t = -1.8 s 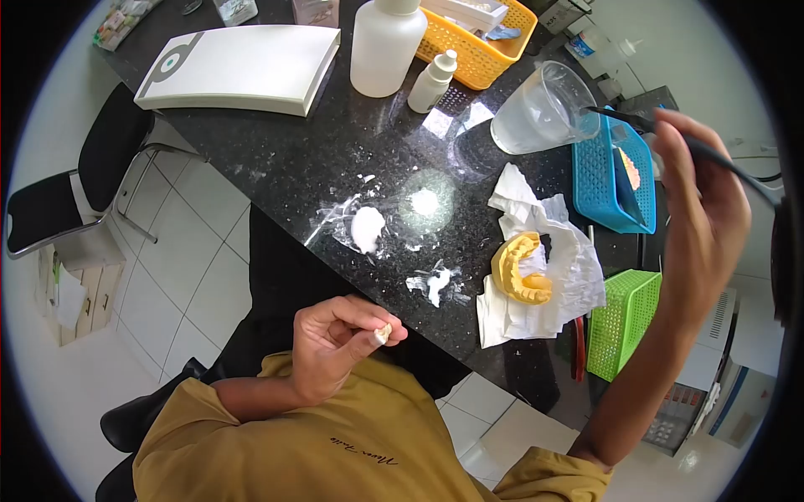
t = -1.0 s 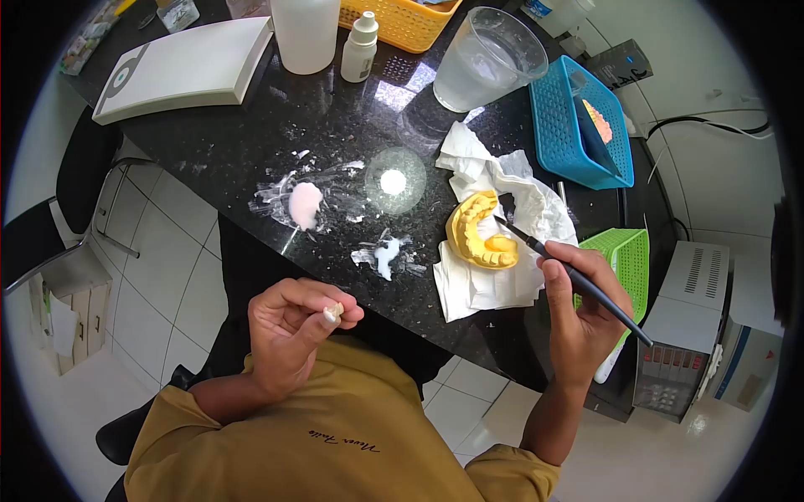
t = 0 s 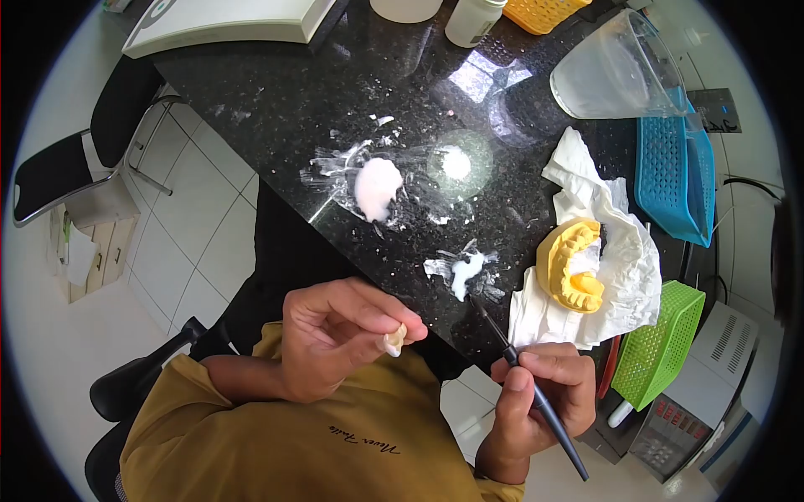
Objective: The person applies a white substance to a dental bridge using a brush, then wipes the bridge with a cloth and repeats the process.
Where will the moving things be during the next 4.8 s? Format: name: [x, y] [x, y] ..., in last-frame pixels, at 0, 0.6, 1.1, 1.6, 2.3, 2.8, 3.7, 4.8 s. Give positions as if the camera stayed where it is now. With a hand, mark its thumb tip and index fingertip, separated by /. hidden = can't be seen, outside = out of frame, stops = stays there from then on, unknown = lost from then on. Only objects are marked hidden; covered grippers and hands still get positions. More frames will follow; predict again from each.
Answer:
black fine-tipped brush: [530, 387] [533, 408] [527, 387] [524, 383] [479, 425] [480, 423] [502, 425] [528, 381]
right hand: [506, 363]/[528, 353] [515, 386]/[537, 380] [501, 363]/[526, 358] [496, 364]/[522, 355] [458, 428]/[486, 422] [452, 425]/[484, 419] [475, 428]/[501, 419] [506, 360]/[524, 351]

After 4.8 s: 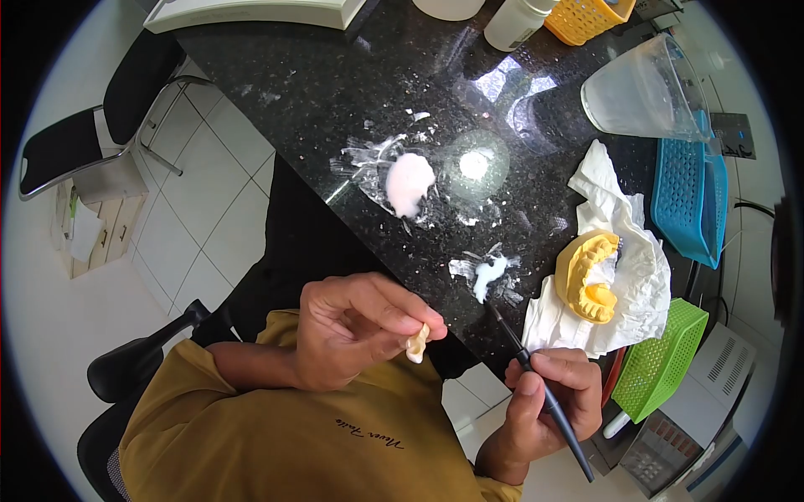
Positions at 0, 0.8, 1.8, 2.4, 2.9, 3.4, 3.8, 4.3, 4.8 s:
black fine-tipped brush: [539, 387] [488, 426] [485, 426] [487, 426] [487, 426] [487, 427] [509, 425] [491, 419] [494, 418]
small dental bridge: [417, 344] hidden hidden hidden [422, 344] [426, 341] [429, 339] stops
right hand: [519, 365]/[537, 356] [468, 423]/[495, 424] [461, 423]/[486, 420] [466, 422]/[492, 419] [466, 425]/[489, 420] [470, 432]/[491, 424] [479, 429]/[519, 423] [462, 420]/[498, 418] [466, 420]/[502, 416]

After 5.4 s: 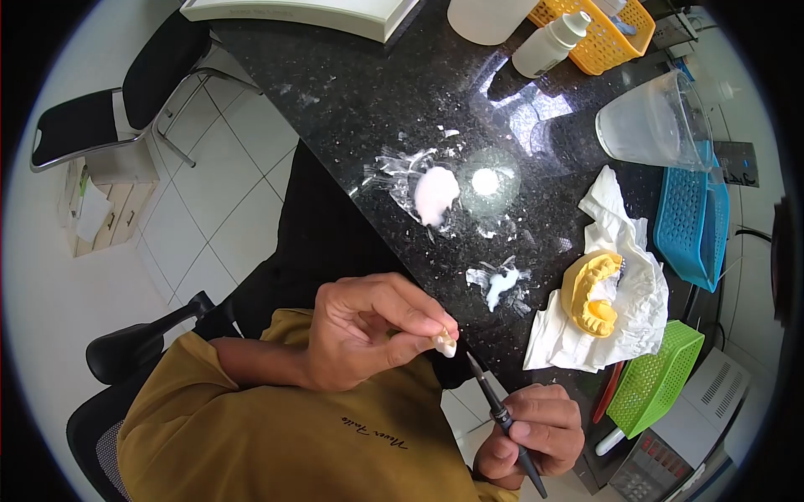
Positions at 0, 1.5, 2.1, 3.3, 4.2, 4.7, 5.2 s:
black fine-tipped brush: [506, 422] [581, 409] [519, 428] [547, 400] [545, 379] [498, 322] [494, 319]
small dental bridge: [446, 344] [474, 341] [476, 331] [479, 327] [434, 282] [407, 240] [406, 237]
left hand: [426, 340]/[432, 331] [440, 335]/[449, 326] [443, 333]/[453, 321] [434, 319]/[447, 320] [414, 283]/[406, 274] [387, 242]/[373, 229] [388, 246]/[372, 228]
right hand: [480, 425]/[515, 420] [569, 422]/[599, 393] [504, 415]/[534, 418] [532, 386]/[557, 373] [524, 373]/[544, 361] [481, 306]/[505, 297] [481, 305]/[502, 297]

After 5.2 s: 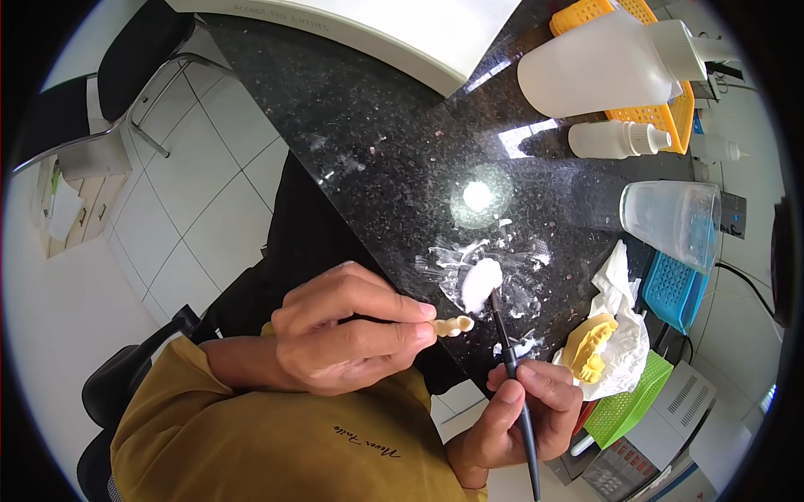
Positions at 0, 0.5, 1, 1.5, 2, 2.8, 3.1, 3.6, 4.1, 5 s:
black fine-tipped brush: [518, 389] [520, 394] [508, 417] [493, 408] [495, 409] [489, 409] [491, 407] [569, 434] [519, 398] [511, 401]
small dental bridge: [452, 326] [455, 327] [456, 325] [457, 324] [457, 324] [457, 323] [457, 323] [457, 321] [452, 308] [451, 307]
right hand: [507, 376]/[526, 371] [510, 379]/[528, 374] [483, 432]/[508, 420] [477, 431]/[506, 418] [470, 420]/[505, 415] [472, 423]/[500, 418] [477, 425]/[505, 418] [550, 428]/[582, 418] [502, 379]/[529, 380] [492, 393]/[524, 388]

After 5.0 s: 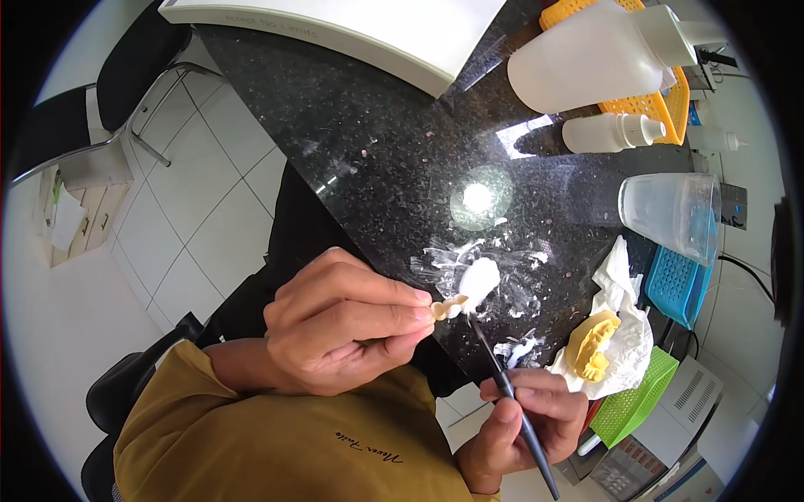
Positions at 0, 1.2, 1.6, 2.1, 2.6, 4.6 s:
black fine-tipped brush: [513, 402] [491, 403] stops
right hand: [493, 393]/[526, 388] [468, 410]/[498, 401] [466, 409]/[493, 400] [464, 409]/[491, 402] [467, 409]/[493, 401] [469, 407]/[498, 398]

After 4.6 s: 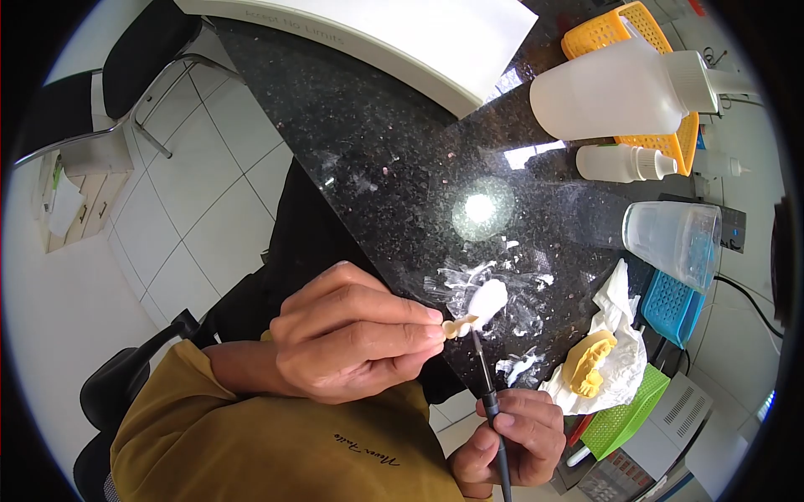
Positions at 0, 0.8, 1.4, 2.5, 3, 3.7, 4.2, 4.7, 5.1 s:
black fine-tipped brush: [492, 414] [495, 415] [481, 415] [595, 481] [618, 465] [589, 475] [597, 478] outside [543, 440]
small dental bridge: hidden [460, 326] [460, 324] [509, 433] [548, 444] [543, 440] [546, 442] [528, 446] [434, 346]
crumpled white tissue: [626, 356] [626, 356] [626, 356] [626, 356] [608, 394] [577, 383] [580, 381] [615, 369] [615, 369]
right hand: [471, 419]/[499, 413] [469, 425]/[501, 418] [458, 419]/[489, 419] [592, 441]/[613, 430] [596, 428]/[638, 421] [548, 453]/[566, 450] [575, 447]/[596, 447] outside/[658, 483] [523, 416]/[540, 406]

